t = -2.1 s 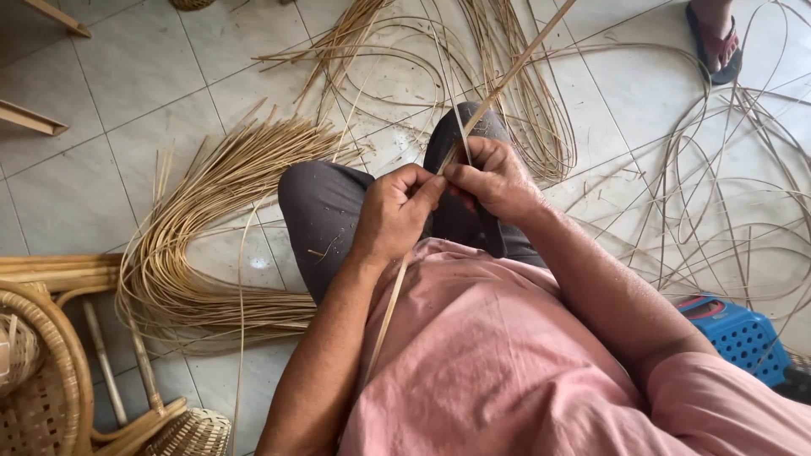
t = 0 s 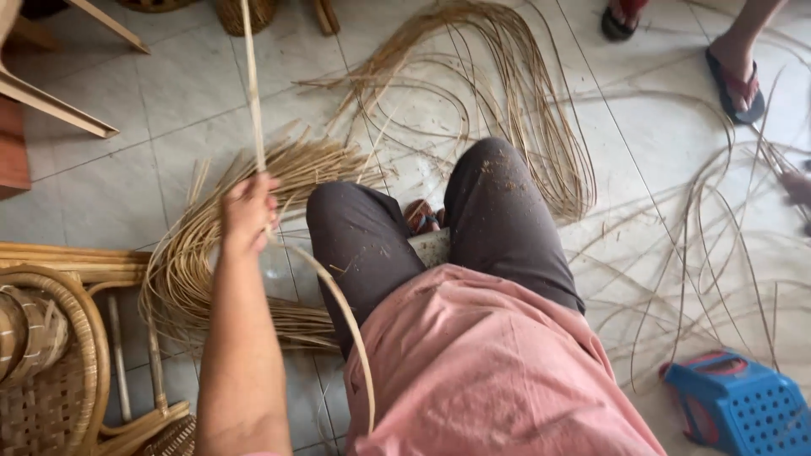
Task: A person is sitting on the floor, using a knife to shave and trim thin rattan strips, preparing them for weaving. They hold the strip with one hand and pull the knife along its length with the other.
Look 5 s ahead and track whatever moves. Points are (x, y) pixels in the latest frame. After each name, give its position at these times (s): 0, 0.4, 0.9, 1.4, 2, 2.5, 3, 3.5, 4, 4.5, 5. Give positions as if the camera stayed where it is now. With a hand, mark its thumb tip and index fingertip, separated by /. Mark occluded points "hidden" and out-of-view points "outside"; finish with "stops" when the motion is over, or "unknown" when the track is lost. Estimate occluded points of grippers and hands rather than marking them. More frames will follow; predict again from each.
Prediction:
black-handled knife: hidden (501, 193) (615, 143) (508, 194) (489, 200) (508, 178) (464, 232) (494, 163) (477, 184) (471, 188) (470, 184)
long thin rattan strip: (266, 215) (406, 226) (401, 237) (479, 204) (445, 212) (433, 235) (431, 235) (429, 251) (453, 180) (457, 170) (449, 176)
left hand: (260, 176)/(273, 184) (442, 193)/(437, 207) (281, 311)/(293, 318) (312, 332)/(314, 283) (442, 235)/(448, 236) (430, 252)/(435, 259) (422, 252)/(429, 262) (426, 273)/(430, 275) (455, 182)/(466, 196) (461, 179)/(461, 212) (444, 186)/(452, 196)

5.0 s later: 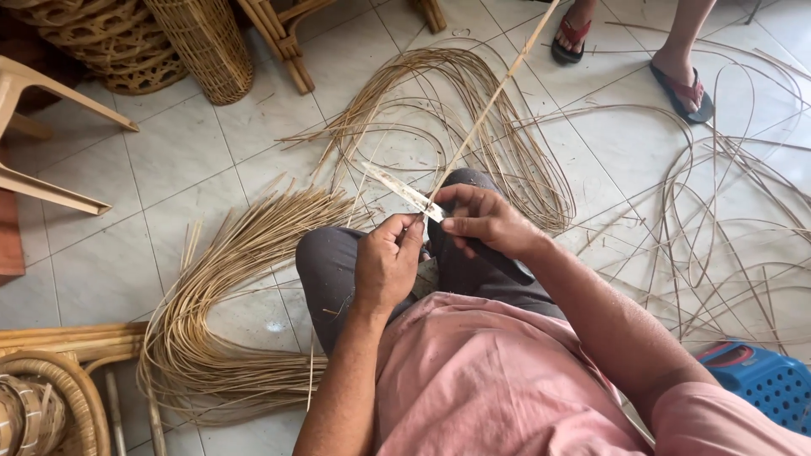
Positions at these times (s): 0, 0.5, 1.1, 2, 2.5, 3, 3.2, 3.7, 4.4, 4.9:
black-handled knife: (446, 219) (470, 208) (626, 119) (547, 142) (505, 158) (477, 201) (488, 190) (628, 159) (497, 206) (446, 273)
long thin rattan strip: (424, 214) (403, 228) (390, 235) (409, 248) (428, 248) (435, 207) (424, 208) (304, 245) (435, 243) (421, 264)
left hand: (419, 224)/(428, 232) (398, 244)/(408, 242) (388, 246)/(397, 248) (406, 258)/(417, 263) (425, 261)/(437, 262) (433, 212)/(439, 234) (420, 215)/(424, 231) (309, 257)/(315, 271) (433, 253)/(430, 256) (422, 279)/(429, 276)
right hand: (449, 226)/(436, 200) (453, 233)/(462, 194) (588, 127)/(598, 127) (531, 132)/(514, 104) (481, 159)/(482, 165) (450, 193)/(458, 196) (472, 192)/(478, 196) (631, 103)/(619, 120) (502, 215)/(479, 189) (453, 272)/(427, 258)

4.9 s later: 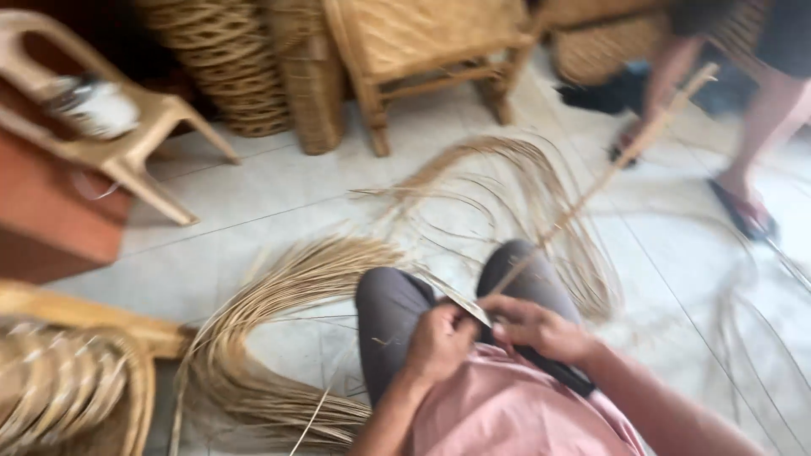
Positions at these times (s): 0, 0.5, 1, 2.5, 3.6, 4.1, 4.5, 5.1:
black-handled knife: (494, 326) (527, 278) (519, 280) (670, 324) (482, 271) (481, 287) (485, 273) (481, 295)
long thin rattan strip: (471, 313) (476, 313) (507, 266) (442, 308) (448, 277) (461, 279) (463, 286) (468, 290)
left hand: (471, 326)/(476, 326) (475, 323)/(470, 332) (512, 279)/(510, 279) (440, 310)/(449, 303) (440, 285)/(453, 282) (468, 283)/(476, 301) (462, 290)/(472, 281) (461, 299)/(465, 304)
right hand: (501, 326)/(478, 309) (534, 283)/(513, 255) (524, 282)/(507, 254) (384, 408)/(300, 366) (487, 287)/(474, 240) (484, 299)/(467, 255) (484, 288)/(476, 263) (474, 311)/(488, 275)

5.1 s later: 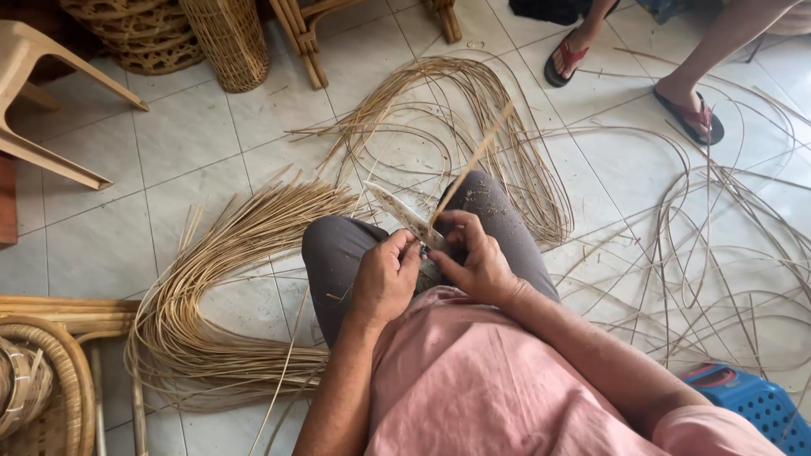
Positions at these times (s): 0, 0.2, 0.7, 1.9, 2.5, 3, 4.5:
black-handled knife: (438, 241) (433, 242) (550, 189) (471, 223) (495, 236) (470, 241) (440, 235)
long thin rattan strip: (424, 237) (423, 236) (373, 256) (423, 252) (422, 264) (418, 282) (429, 236)
left hand: (417, 248)/(422, 252) (417, 251)/(422, 253) (371, 269)/(379, 260) (417, 265)/(429, 251) (417, 275)/(420, 283) (414, 295)/(415, 301) (430, 238)/(432, 251)
right hand: (433, 258)/(444, 219) (436, 256)/(426, 220) (542, 187)/(543, 156) (473, 229)/(457, 195) (484, 213)/(467, 193) (478, 233)/(454, 207) (440, 249)/(427, 208)

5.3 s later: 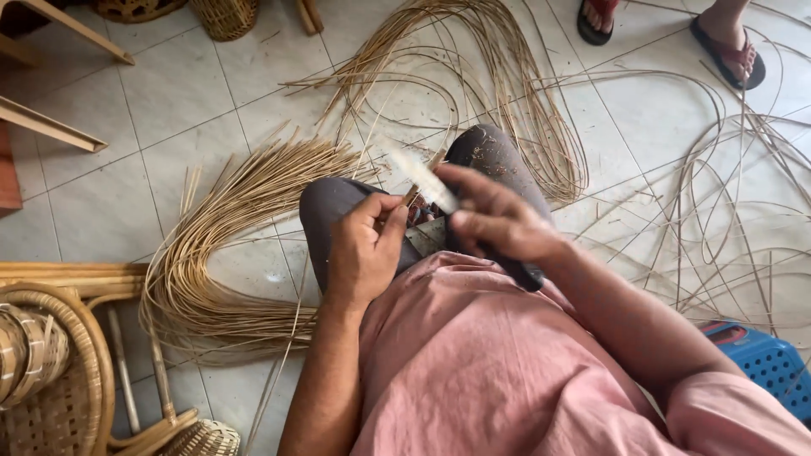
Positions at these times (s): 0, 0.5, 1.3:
black-handled knife: (455, 209) (475, 191) (442, 218)
right hand: (457, 213)/(437, 165) (472, 195)/(458, 141) (446, 223)/(419, 190)

